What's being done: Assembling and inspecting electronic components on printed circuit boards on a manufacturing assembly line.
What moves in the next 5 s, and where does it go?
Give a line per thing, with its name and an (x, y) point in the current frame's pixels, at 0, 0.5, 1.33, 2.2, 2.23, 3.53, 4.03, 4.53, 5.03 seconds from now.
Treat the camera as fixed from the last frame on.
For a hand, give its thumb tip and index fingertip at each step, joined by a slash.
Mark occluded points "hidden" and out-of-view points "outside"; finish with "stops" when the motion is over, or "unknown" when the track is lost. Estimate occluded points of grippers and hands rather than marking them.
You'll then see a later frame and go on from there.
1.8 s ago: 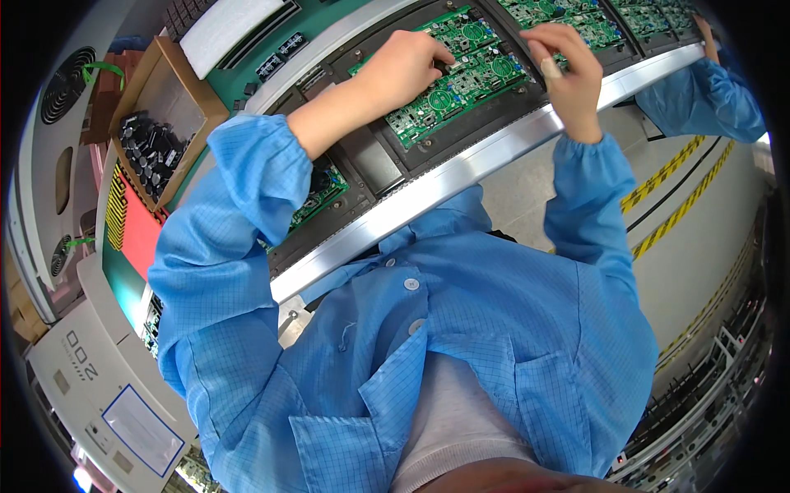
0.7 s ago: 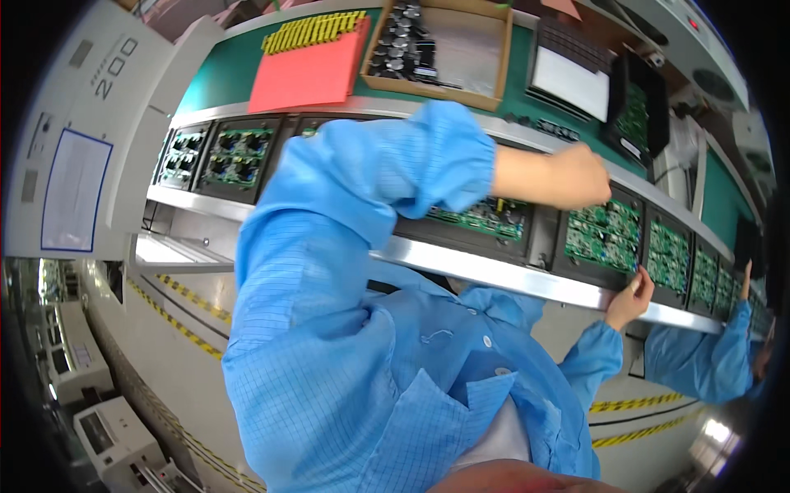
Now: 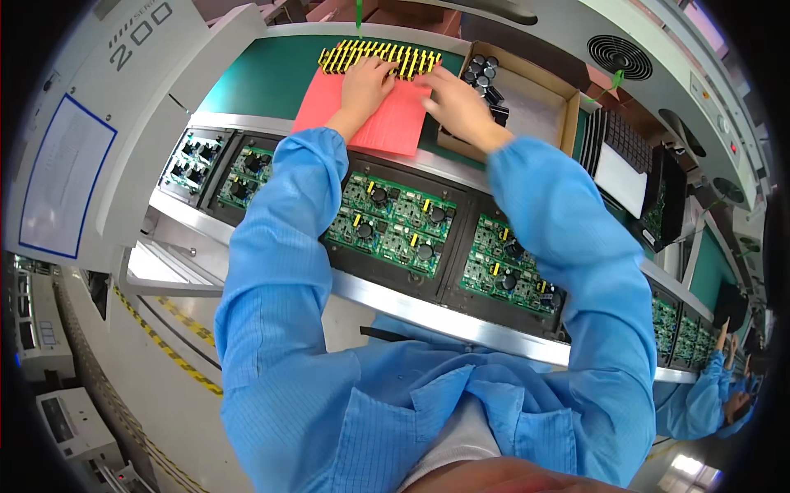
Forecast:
yellow box capacitor: hidden hidden (597, 265) (605, 278) stops
yellow box capacitor: hidden hidden (594, 262) hidden hidden (599, 307) (607, 311) stops
yellow box capacitor: hidden hidden (635, 291) (638, 294) (637, 294) (635, 321) stops
left hand: (392, 76)/(392, 65) (388, 82)/(394, 68) (588, 268)/(596, 260) (596, 278)/(602, 271) (597, 278)/(603, 271) (589, 308)/(597, 305) (597, 307)/(603, 307) (561, 239)/(569, 239) (501, 140)/(516, 140)
right hand: (425, 98)/(422, 87) (416, 86)/(420, 71) (629, 292)/(634, 280) (632, 293)/(633, 285) (632, 293)/(633, 285) (625, 324)/(630, 315) (619, 322)/(625, 310) (633, 322)/(637, 311) (530, 162)/(528, 151)

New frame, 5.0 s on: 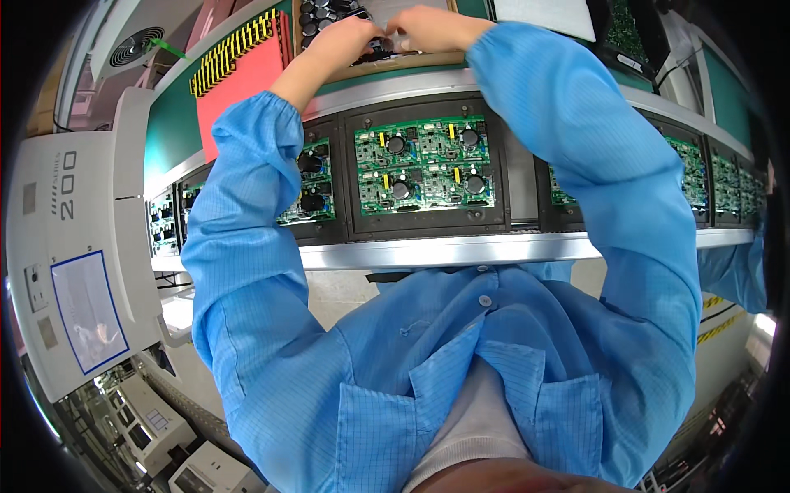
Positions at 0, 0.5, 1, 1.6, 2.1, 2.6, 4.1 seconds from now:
black cylindrical capacitor: hidden (423, 35) (591, 131) (589, 135) (590, 144) stops
black cylindrical capacitor: hidden (500, 36) (678, 134) (645, 139) (631, 144) (633, 147) hidden
left hand: (366, 46)/(383, 35) (418, 44)/(433, 21) (578, 135)/(597, 125) (576, 138)/(592, 127) (583, 141)/(587, 138) (541, 82)/(549, 66) (599, 128)/(608, 161)
right hand: (408, 46)/(406, 37) (504, 28)/(489, 25) (683, 146)/(680, 120) (648, 135)/(644, 122) (634, 149)/(636, 132) (631, 153)/(635, 134) (604, 166)/(594, 124)

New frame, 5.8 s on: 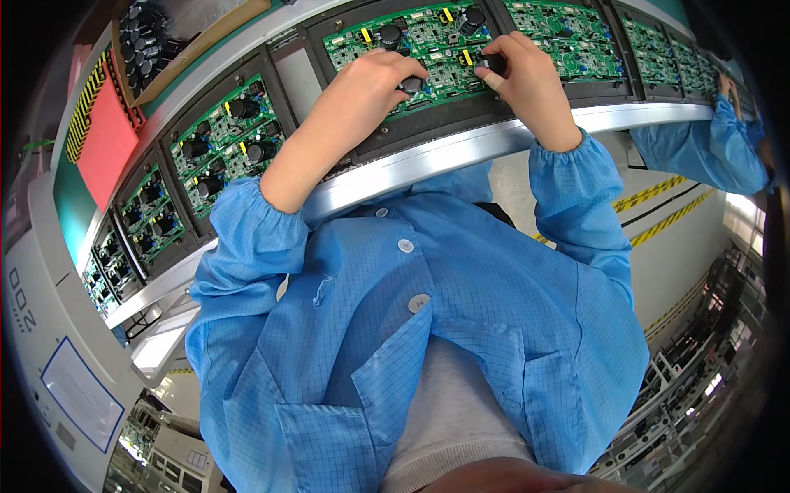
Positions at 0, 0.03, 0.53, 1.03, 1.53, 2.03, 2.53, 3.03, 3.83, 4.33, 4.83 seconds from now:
left hand: (406, 97)/(423, 70) (405, 96)/(424, 69) (385, 75)/(392, 60) (387, 72)/(395, 60) (388, 77)/(400, 63) (391, 74)/(403, 60) (396, 72)/(408, 59) (399, 74)/(408, 63) (409, 71)/(417, 59) stops
right hand: (479, 69)/(489, 51) (479, 68)/(489, 50) outside outside (581, 40)/(582, 34) (568, 60)/(572, 52) (569, 62)/(573, 56) outside outside (609, 63)/(611, 56) (606, 61)/(610, 57)

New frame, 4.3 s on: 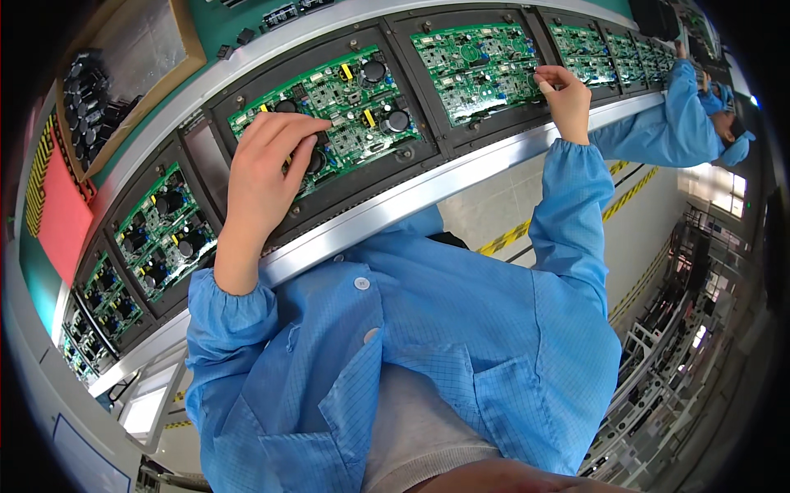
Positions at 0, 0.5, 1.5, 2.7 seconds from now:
left hand: (312, 139)/(322, 126) (315, 138)/(325, 123) (318, 135)/(328, 122) (168, 116)/(173, 99)
right hand: (536, 76)/(538, 69) (533, 75)/(537, 70) (529, 32)/(533, 26) outside

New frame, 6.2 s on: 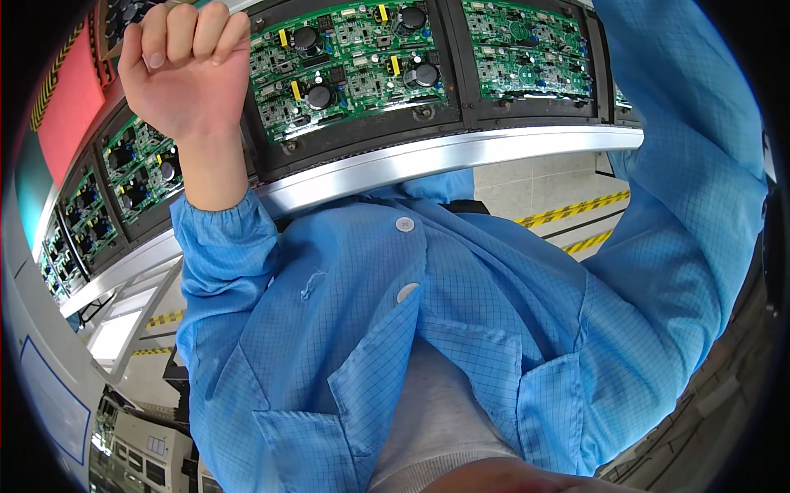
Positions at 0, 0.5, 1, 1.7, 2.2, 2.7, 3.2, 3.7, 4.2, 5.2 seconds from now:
small black rectangular component: hidden hidden hidden hidden hidden (568, 28) (583, 59) (575, 66) hidden hidden
left hand: (125, 38)/(145, 73) (131, 36)/(148, 72) (154, 10)/(171, 51) unknown

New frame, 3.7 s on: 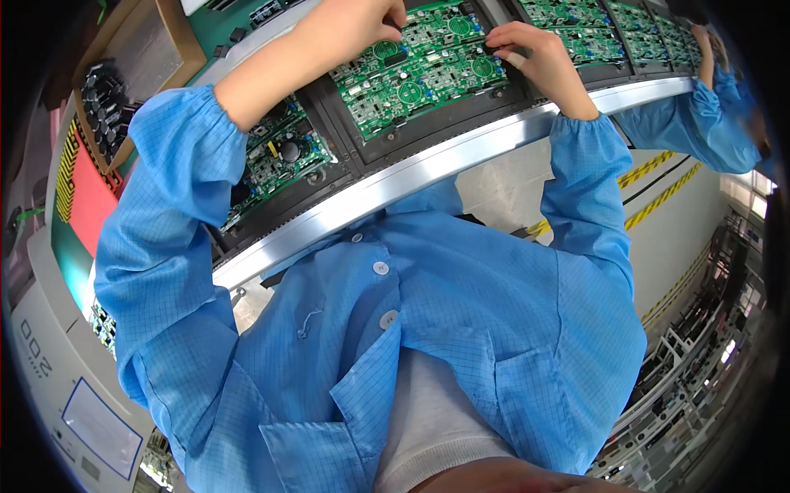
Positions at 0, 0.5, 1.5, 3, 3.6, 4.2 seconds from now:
yellow box capacitors: hidden hidden hidden (56, 255) (174, 183) (186, 178)
yellow box capacitors: hidden hidden hidden (132, 98) (243, 123) (243, 125)
left hand: (391, 30)/(393, 18) (414, 71)/(422, 60) (66, 227)/(56, 224) (58, 252)/(50, 252) (179, 188)/(175, 174) (188, 184)/(186, 171)
right hand: (498, 50)/(493, 38) (525, 59)/(524, 49) (99, 159)/(95, 157) (134, 113)/(113, 100) (248, 129)/(227, 116) (246, 130)/(227, 116)

